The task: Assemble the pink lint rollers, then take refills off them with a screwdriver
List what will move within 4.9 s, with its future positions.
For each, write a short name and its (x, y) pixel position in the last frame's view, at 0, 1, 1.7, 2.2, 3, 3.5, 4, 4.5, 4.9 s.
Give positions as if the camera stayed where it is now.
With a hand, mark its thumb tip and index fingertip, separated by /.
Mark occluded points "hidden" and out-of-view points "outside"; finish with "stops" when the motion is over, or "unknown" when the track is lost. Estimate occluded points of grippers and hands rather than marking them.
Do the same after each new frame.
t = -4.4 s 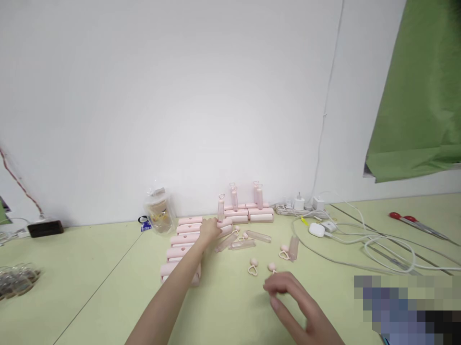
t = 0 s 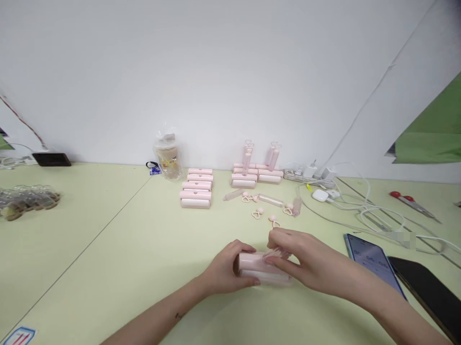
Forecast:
pink lint roller head: (264, 268) (262, 279) (279, 291) (272, 285) (269, 280) (273, 288) (273, 291) (278, 180) (269, 183)
translucent pink handle tube: (277, 253) (263, 253) (271, 258) (270, 259) (276, 263) (281, 266) (275, 264) (287, 164) (274, 167)
pink heart-loop end cap: (258, 213) (257, 211) (287, 235) (281, 234) (282, 236) (283, 242) (282, 241) (295, 150) (278, 155)
left hand: (257, 285)/(254, 253) (245, 301)/(250, 260) (256, 227)/(285, 242) (254, 229)/(287, 240) (290, 239)/(277, 244) (273, 234)/(280, 258) (257, 219)/(269, 239) (229, 205)/(230, 220) (233, 206)/(231, 222)
right hand: (271, 254)/(287, 261) (250, 214)/(249, 210) (271, 233)/(265, 231) (267, 234)/(265, 248) (275, 240)/(261, 245) (287, 235)/(262, 217) (264, 250)/(263, 237) (286, 154)/(286, 151) (271, 158)/(272, 155)

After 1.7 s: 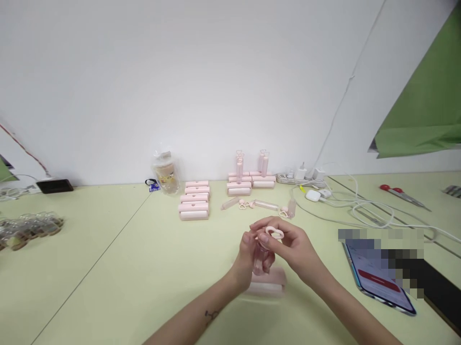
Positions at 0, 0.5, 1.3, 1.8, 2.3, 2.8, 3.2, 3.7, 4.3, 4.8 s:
pink lint roller head: (262, 282) (257, 278) (254, 274) (257, 279) (259, 284) (267, 186) stops
pink lint roller head: (194, 211) (194, 211) (194, 211) (194, 211) (194, 211) (194, 211) (194, 211) (193, 211) (223, 230) (273, 260)
translucent pink handle tube: (259, 257) (257, 257) (261, 259) (263, 260) (260, 261) (273, 169) (265, 172) stops
translucent pink handle tube: (230, 203) (230, 203) (230, 203) (230, 203) (230, 203) (230, 203) (230, 203) (230, 203) (244, 188) (288, 229)
pink heart-loop end cap: (272, 234) (265, 233) (266, 235) (265, 240) (266, 240) (278, 157) (267, 161) stops
left hand: (246, 230)/(277, 242) (245, 232)/(277, 240) (278, 238)/(269, 245) (261, 235)/(272, 258) (246, 223)/(261, 240) (224, 213)/(227, 228) (228, 213)/(228, 229) (195, 217)/(187, 204) (218, 244)/(214, 227) (265, 276)/(263, 249)
right hand: (260, 234)/(256, 234) (256, 235)/(256, 249) (264, 240)/(252, 246) (274, 235)/(252, 220) (258, 252)/(255, 240) (273, 160)/(272, 157) (262, 164)/(263, 161) (250, 188)/(250, 182) (243, 190)/(239, 189) (289, 229)/(292, 225)

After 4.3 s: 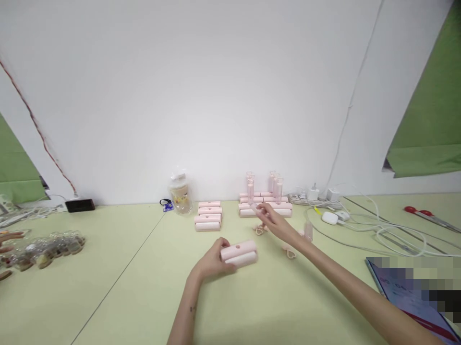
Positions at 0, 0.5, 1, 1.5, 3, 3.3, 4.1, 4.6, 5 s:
pink lint roller head: (239, 254) (295, 290) (296, 293) (295, 292) (295, 294) (285, 294) (281, 301) stops
translucent pink handle tube: (258, 210) (307, 254) (309, 272) (310, 269) (299, 268) (287, 272) (279, 276) (281, 279) (281, 279)
pink heart-loop end cap: (288, 250) (288, 250) (288, 250) (288, 250) (288, 250) (288, 250) (288, 243) (279, 253) (280, 253)
left hand: (235, 269)/(230, 250) (288, 309)/(282, 277) (286, 313)/(282, 280) (287, 312)/(282, 279) (286, 313)/(281, 280) (273, 319)/(270, 283) (304, 279)/(296, 265) (284, 280)/(284, 281) (282, 284)/(282, 285)
right hand: (257, 212)/(252, 210) (309, 255)/(311, 250) (305, 263)/(309, 266) (312, 270)/(306, 275) (304, 284)/(275, 238) (283, 293)/(282, 290) (285, 234)/(281, 234) (275, 255)/(271, 263) (279, 253)/(278, 267)

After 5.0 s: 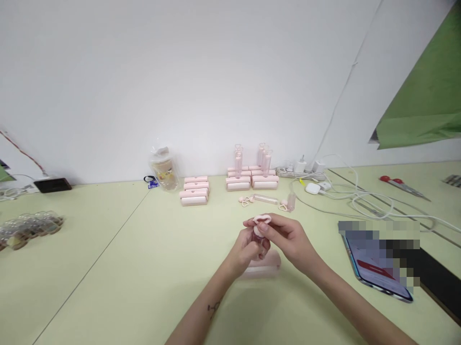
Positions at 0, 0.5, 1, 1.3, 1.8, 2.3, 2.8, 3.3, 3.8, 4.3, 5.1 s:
pink lint roller head: (259, 265) (259, 262) (256, 262) (255, 264) (257, 267) (256, 263) (239, 185) (240, 189) stops
pink lint roller head: (194, 197) (194, 197) (194, 197) (194, 197) (194, 197) (194, 197) (194, 197) (194, 197) (194, 197) (194, 197) (241, 261)
translucent pink handle tube: (260, 246) (258, 247) (259, 248) (259, 249) (259, 250) (257, 240) (240, 169) (240, 173) stops
pink heart-loop end cap: (261, 223) (262, 224) (261, 224) (261, 224) (260, 230) (260, 217) (241, 158) (241, 161) stops
left hand: (261, 250)/(260, 251) (265, 227)/(269, 239) (269, 224)/(266, 236) (268, 225)/(267, 236) (245, 220)/(262, 247) (231, 220)/(240, 225) (219, 223)/(226, 229) (219, 221)/(227, 229) (222, 221)/(227, 231) (200, 203)/(197, 195) (231, 274)/(234, 247)
right hand: (259, 224)/(258, 236) (258, 229)/(248, 231) (259, 226)/(245, 230) (259, 228)/(247, 232) (264, 226)/(246, 218) (253, 225)/(251, 222) (237, 159)/(236, 156) (236, 164)/(235, 160) (239, 167)/(238, 163) (254, 186)/(253, 182) (256, 212)/(251, 210)

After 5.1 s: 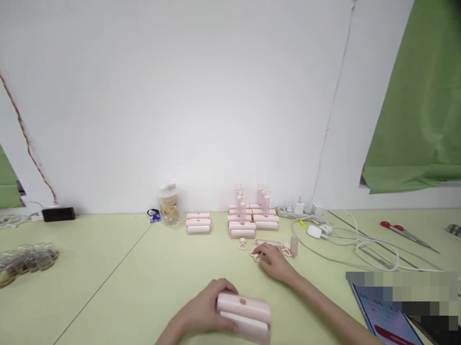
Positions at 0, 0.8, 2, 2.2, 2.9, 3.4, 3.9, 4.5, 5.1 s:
pink lint roller head: (244, 316) (265, 323) (265, 325) (264, 325) (264, 325) (273, 324) (272, 322) (265, 311) (263, 314)
translucent pink handle tube: (269, 244) (269, 285) (252, 290) (253, 291) (264, 294) (273, 280) (264, 287) hidden hidden
pink heart-loop end cap: (256, 256) (256, 256) (256, 256) (256, 256) (256, 252) (274, 257) (272, 274) stops
left hand: (233, 335)/(236, 297) outside/(252, 304) outside/(252, 305) outside/(251, 305) outside/(248, 301) (290, 293)/(283, 289) (284, 290)/(286, 293) (275, 273)/(269, 276) (275, 276)/(269, 281)
right hand: (259, 255)/(254, 253) (286, 290)/(277, 279) (269, 293)/(270, 304) (268, 299)/(266, 309) (254, 255)/(254, 252) (267, 256)/(260, 263) (264, 274)/(257, 282) (265, 274)/(259, 287) (267, 276)/(255, 286)

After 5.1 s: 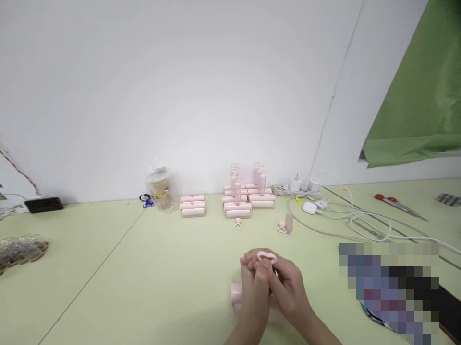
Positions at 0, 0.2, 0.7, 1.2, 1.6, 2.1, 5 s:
pink lint roller head: (256, 299) (256, 299) (264, 313) (260, 305) (260, 306) (261, 307) (264, 207)
translucent pink handle tube: hidden hidden (266, 285) hidden hidden hidden (265, 192)
pink heart-loop end cap: (267, 258) (265, 256) (267, 258) (267, 260) (267, 256) (267, 263) (266, 179)
left hand: (269, 257)/(264, 261) (270, 254)/(262, 260) (248, 252)/(269, 275) (263, 255)/(262, 259) (266, 255)/(268, 279) (252, 254)/(263, 282) (203, 208)/(199, 206)
right hand: (261, 260)/(249, 271) (261, 261)/(249, 271) (250, 253)/(244, 264) (250, 263)/(234, 277) (249, 255)/(236, 246) (257, 265)/(253, 270) (268, 268)/(261, 270)

